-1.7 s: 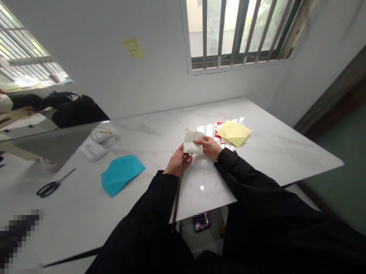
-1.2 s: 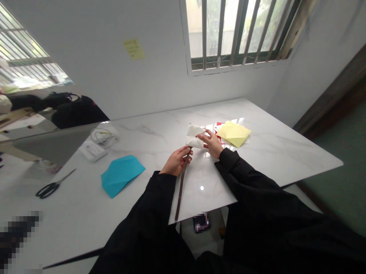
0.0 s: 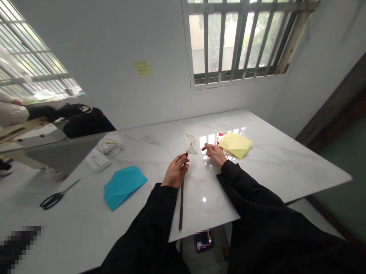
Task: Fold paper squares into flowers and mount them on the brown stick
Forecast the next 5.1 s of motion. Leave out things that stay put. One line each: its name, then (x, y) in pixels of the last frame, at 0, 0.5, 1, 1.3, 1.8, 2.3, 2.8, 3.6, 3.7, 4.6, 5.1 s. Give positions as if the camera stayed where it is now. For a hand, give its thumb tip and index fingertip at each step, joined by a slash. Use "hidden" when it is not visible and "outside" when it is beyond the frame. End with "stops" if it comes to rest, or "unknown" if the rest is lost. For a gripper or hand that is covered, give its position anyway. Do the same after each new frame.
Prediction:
right hand: (205, 142)/(202, 151) (204, 142)/(202, 153) (207, 141)/(206, 154) (208, 140)/(206, 141) (210, 138)/(209, 150) (210, 138)/(210, 153) (204, 142)/(208, 159) (205, 142)/(206, 154) (207, 140)/(205, 150) (209, 139)/(208, 147) (208, 139)/(205, 145)

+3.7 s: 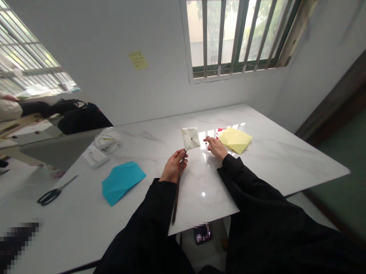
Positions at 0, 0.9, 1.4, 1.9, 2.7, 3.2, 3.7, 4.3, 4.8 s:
right hand: (206, 135)/(203, 145) (208, 134)/(206, 142) (207, 134)/(204, 141) (209, 134)/(206, 135) (208, 134)/(207, 143) (210, 132)/(206, 141) (210, 132)/(207, 138) (209, 133)/(206, 136) (211, 133)/(211, 149)

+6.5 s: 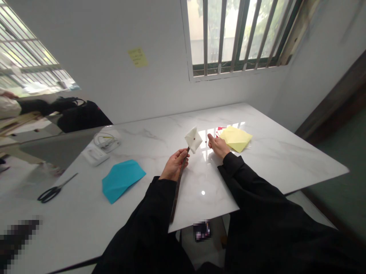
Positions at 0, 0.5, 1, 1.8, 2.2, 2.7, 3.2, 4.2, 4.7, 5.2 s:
white folded paper: (193, 139) (193, 139) (193, 139) (171, 137) (170, 147) (181, 150) (188, 151) (189, 152) (190, 145) (189, 147)
brown stick: (178, 185) (178, 185) (177, 185) (197, 167) (200, 174) (205, 191) (197, 197) (193, 202) (187, 200) (188, 204)
small metal pin: (194, 139) (194, 139) (194, 139) (179, 143) (171, 145) (181, 150) (189, 151) (190, 151) (191, 145) (189, 147)
left hand: (189, 151)/(188, 151) (188, 151)/(188, 151) (188, 151)/(187, 151) (175, 146)/(173, 146) (171, 145)/(169, 144) (181, 147)/(180, 144) (189, 149)/(190, 145) (189, 151)/(190, 150) (181, 151)/(181, 149) (190, 150)/(188, 151)
right hand: (208, 133)/(208, 148) (207, 133)/(208, 149) (206, 134)/(210, 150) (189, 169)/(190, 173) (196, 182)/(195, 183) (188, 147)/(189, 152) (189, 152)/(186, 150) (190, 153)/(188, 151) (192, 146)/(192, 143) (191, 147)/(190, 144)

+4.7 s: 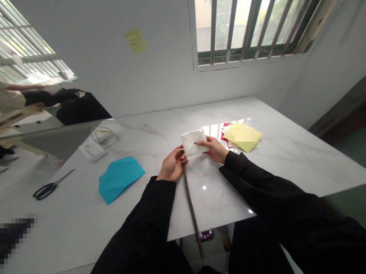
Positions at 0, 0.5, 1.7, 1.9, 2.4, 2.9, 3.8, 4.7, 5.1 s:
white folded paper: (194, 142) (192, 144) (192, 146) (193, 147) (193, 147) (192, 147) (185, 146) (193, 148) (190, 142)
brown stick: (190, 202) (191, 208) (185, 216) (184, 218) (182, 218) (183, 216) (193, 198) stops
left hand: (183, 149)/(183, 147) (193, 149)/(191, 150) (195, 151)/(191, 153) (195, 153)/(191, 154) (195, 154)/(192, 154) (194, 153)/(190, 154) (194, 154)/(186, 143) (190, 149)/(188, 147) (183, 143)/(181, 146)
right hand: (196, 143)/(196, 141) (195, 145)/(193, 142) (194, 147)/(193, 146) (194, 148)/(193, 148) (194, 150)/(194, 148) (195, 144)/(195, 144) (194, 146)/(195, 138) (198, 142)/(196, 141) (196, 146)/(198, 141)

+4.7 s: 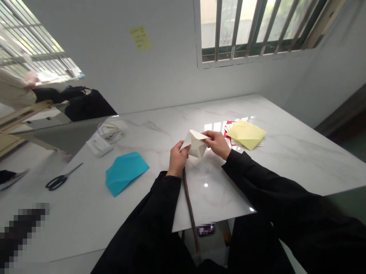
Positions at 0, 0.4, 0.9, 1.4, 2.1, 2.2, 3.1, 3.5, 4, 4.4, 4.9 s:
white folded paper: (196, 144) (192, 138) (188, 137) (193, 140) (193, 138) (182, 143) (129, 167) (126, 162) (123, 168) stops
yellow creased paper: (246, 134) (246, 134) (246, 134) (246, 134) (246, 134) (246, 134) (246, 134) (246, 134) (249, 133) (246, 135) (235, 131)
left hand: (192, 145)/(190, 144) (186, 139)/(184, 142) (178, 142)/(175, 140) (182, 138)/(183, 144) (179, 135)/(181, 147) unknown
right hand: (200, 138)/(199, 138) (198, 143)/(200, 137) (200, 143)/(199, 138) (198, 138)/(200, 131) (206, 126)/(201, 136) (204, 127)/(199, 136) (198, 139)/(196, 145) (211, 130)/(212, 127) (226, 135)/(226, 123) (227, 133)/(229, 120) (232, 122)/(230, 115)

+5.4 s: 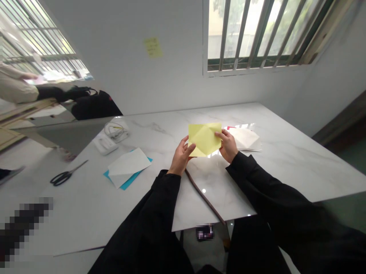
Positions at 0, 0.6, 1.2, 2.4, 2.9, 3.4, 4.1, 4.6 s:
yellow creased paper: (205, 139) (197, 142) (198, 143) (201, 140) (202, 139) (198, 144) (196, 147) (197, 148)
left hand: (195, 143)/(192, 136) (175, 135)/(191, 134) (187, 140)/(190, 134) (201, 150)/(197, 145) (201, 150)/(198, 143) (199, 149)/(195, 144) stops
right hand: (214, 133)/(215, 131) (204, 144)/(203, 141) (202, 145)/(200, 144) (203, 145)/(202, 143) (203, 143)/(204, 142) (200, 147)/(201, 149) (203, 149)/(200, 135) (203, 149)/(200, 139)

